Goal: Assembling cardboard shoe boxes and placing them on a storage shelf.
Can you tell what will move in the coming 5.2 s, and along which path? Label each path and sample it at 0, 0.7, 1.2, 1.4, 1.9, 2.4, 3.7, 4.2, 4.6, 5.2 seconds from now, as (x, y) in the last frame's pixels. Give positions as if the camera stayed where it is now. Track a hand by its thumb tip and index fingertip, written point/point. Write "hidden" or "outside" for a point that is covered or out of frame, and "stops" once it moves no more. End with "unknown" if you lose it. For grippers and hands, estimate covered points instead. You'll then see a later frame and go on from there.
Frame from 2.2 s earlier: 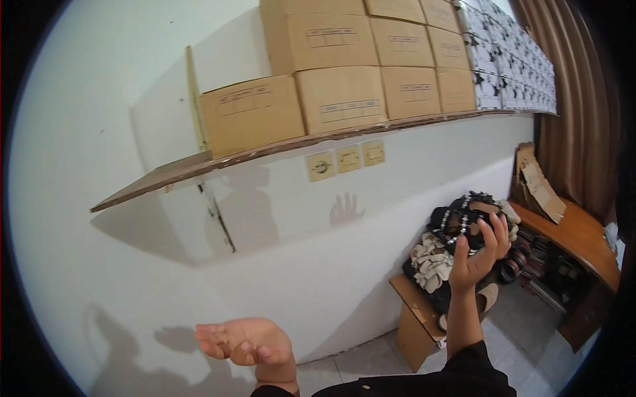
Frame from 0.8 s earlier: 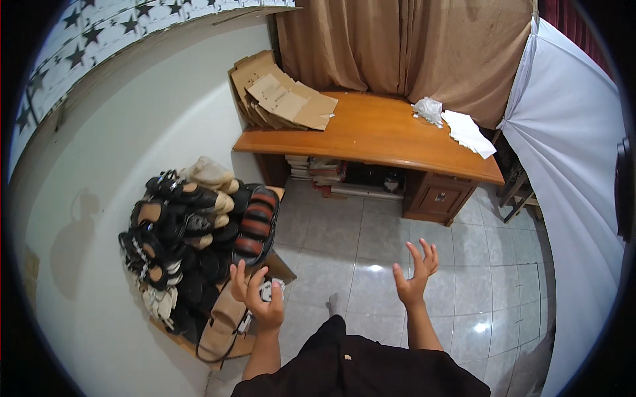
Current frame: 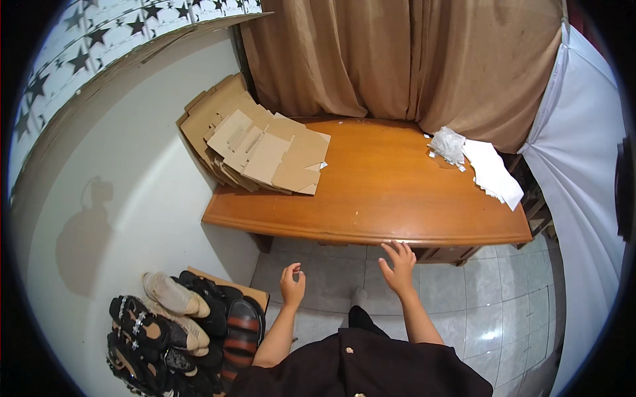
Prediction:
brown cardboard shoe box: (281, 159) (281, 159) (290, 157) (298, 144) (348, 151) (381, 176) (386, 202) (385, 192) (387, 188) (380, 227)
left hand: (300, 274)/(299, 266) (305, 211)/(299, 196) (311, 196)/(310, 192) (308, 167)/(307, 165) (299, 147)/(308, 152) (325, 164)/(335, 170) (347, 180)/(357, 184) (344, 158)/(360, 165) (345, 152)/(360, 156) (344, 195)/(348, 203)
right hand: (380, 264)/(383, 249) (351, 216)/(352, 203) (371, 205)/(377, 195) (373, 203)/(381, 193) (420, 181)/(424, 180) (455, 197)/(445, 193) (439, 190)/(436, 187) (438, 181)/(430, 175) (438, 180)/(427, 178) (421, 231)/(422, 234)

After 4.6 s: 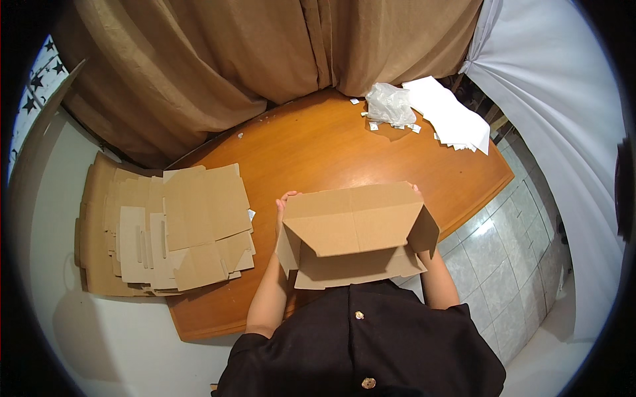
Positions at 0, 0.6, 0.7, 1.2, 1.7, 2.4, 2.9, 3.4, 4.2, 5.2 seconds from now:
brown cardboard shoe box: (355, 234) (353, 243) (349, 243) (350, 239) (352, 240) (350, 242) (347, 237) (349, 243) (347, 194) (408, 178)
left hand: (272, 200)/(292, 189) (293, 226)/(302, 231) (293, 231)/(297, 235) (298, 261)/(292, 246) (308, 249)/(296, 232) (311, 261)/(320, 250) (324, 262)/(323, 244) (304, 230)/(296, 221) (276, 195)/(289, 190) (372, 219)/(375, 204)
right hand: (416, 187)/(399, 189) (398, 221)/(400, 220) (396, 219)/(399, 217) (420, 220)/(421, 206) (411, 234)/(413, 219) (385, 227)/(381, 215) (382, 229)/(395, 197) (381, 224)/(387, 213) (420, 186)/(402, 189) (447, 216)/(445, 203)

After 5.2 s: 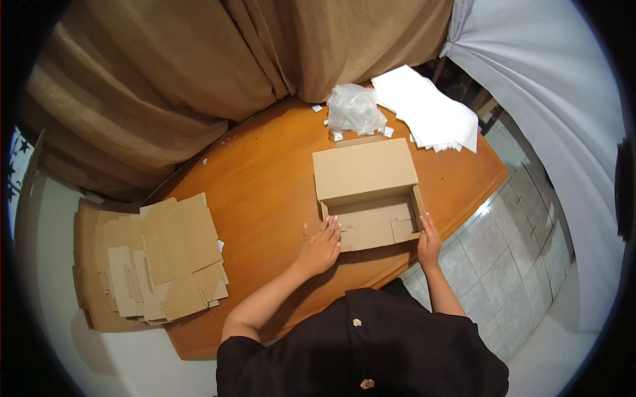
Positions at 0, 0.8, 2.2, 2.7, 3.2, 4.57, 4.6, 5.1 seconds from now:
brown cardboard shoe box: (369, 201) (355, 189) (358, 180) stops
white tissue paper sheet: (427, 109) (427, 109) (430, 112) (435, 114) (484, 139) (366, 190) (365, 189) (373, 211)
left hand: (336, 245)/(339, 227) (398, 223)/(395, 208) (398, 188)/(397, 178) (441, 165)/(439, 157) (465, 136)/(473, 128) (380, 205)/(384, 188) (380, 206)/(384, 190) (380, 212)/(384, 199)
right hand: (424, 233)/(421, 218) (414, 213)/(409, 200) (453, 159)/(454, 160) (455, 161)/(456, 162) (505, 173)/(519, 159) (400, 166)/(403, 155) (402, 162)/(405, 151) (384, 139)/(384, 131)

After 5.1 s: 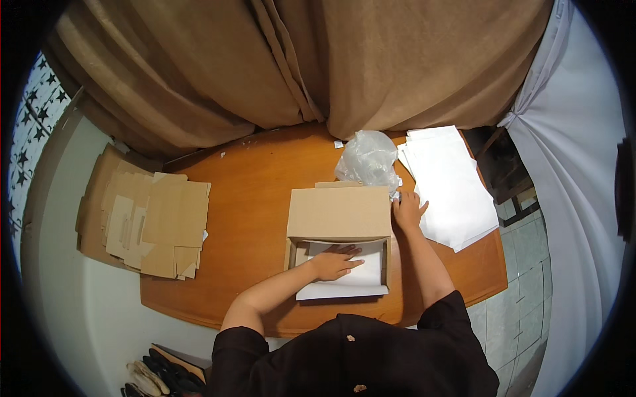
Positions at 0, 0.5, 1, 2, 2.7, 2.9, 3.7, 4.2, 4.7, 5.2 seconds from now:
brown cardboard shoe box: (339, 240) (339, 240) (339, 240) (336, 242) (338, 261) (337, 262) (337, 264) (328, 262) (300, 325) outside
white tissue paper sheet: (343, 271) (344, 262) (343, 261) (337, 271) (334, 284) hidden hidden hidden hidden hidden
small white silica gel packet: (396, 197) (399, 198) (362, 230) (332, 270) hidden hidden hidden hidden hidden hidden
left hand: (351, 274)/(363, 263) (331, 286)/(328, 282) (337, 261)/(340, 253) (308, 283)/(298, 259) (298, 280)/(265, 258) (309, 282)/(278, 262) (326, 288)/(325, 279) (309, 280)/(303, 265) (291, 343)/(269, 322) outside
right hand: (396, 202)/(400, 193) (399, 202)/(401, 199) (364, 236)/(367, 230) (370, 221)/(386, 201) (372, 271)/(396, 240) (364, 287)/(396, 251) (386, 262)/(393, 247) (370, 280)/(371, 261) (331, 364)/(351, 328) outside

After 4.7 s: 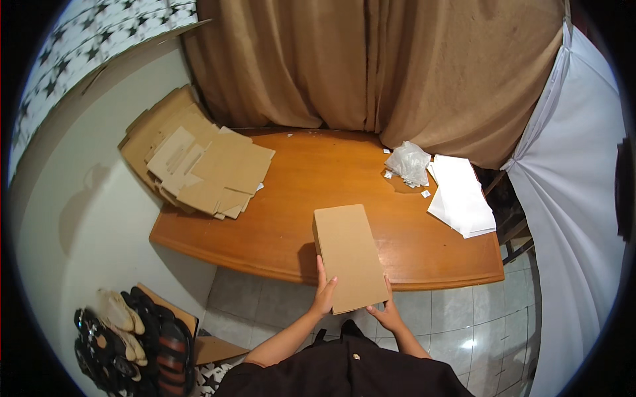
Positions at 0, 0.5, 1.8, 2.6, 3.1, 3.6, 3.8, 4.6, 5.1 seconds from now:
brown cardboard shoe box: (350, 258) (295, 341) hidden hidden hidden hidden hidden hidden hidden
left hand: (335, 278)/(315, 258) (286, 370)/(280, 346) unknown
right hand: (364, 309)/(386, 277) (322, 390)/(349, 352) unknown

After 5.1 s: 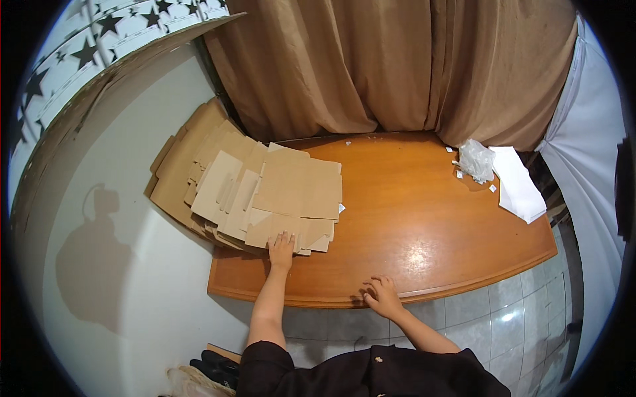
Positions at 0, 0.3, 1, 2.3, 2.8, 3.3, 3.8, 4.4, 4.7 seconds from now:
brown cardboard shoe box: (290, 197) (290, 195) (413, 231) (446, 220) (431, 228) (434, 224) (437, 210) (443, 243) (437, 257)
left hand: (286, 250)/(290, 235) (286, 241)/(292, 231) (330, 239)/(334, 234) (409, 217)/(405, 188) (372, 248)/(358, 233) (391, 247)/(374, 219) (353, 215)/(361, 205) (393, 216)/(398, 220) (382, 233)/(392, 242)
right hand: (367, 296)/(368, 284) (377, 296)/(379, 283) (472, 225)/(470, 217) (482, 226)/(477, 218) (462, 257)/(472, 224) (444, 245)/(439, 230) (459, 210)/(461, 213) (471, 210)/(465, 215) (475, 219)/(470, 223)

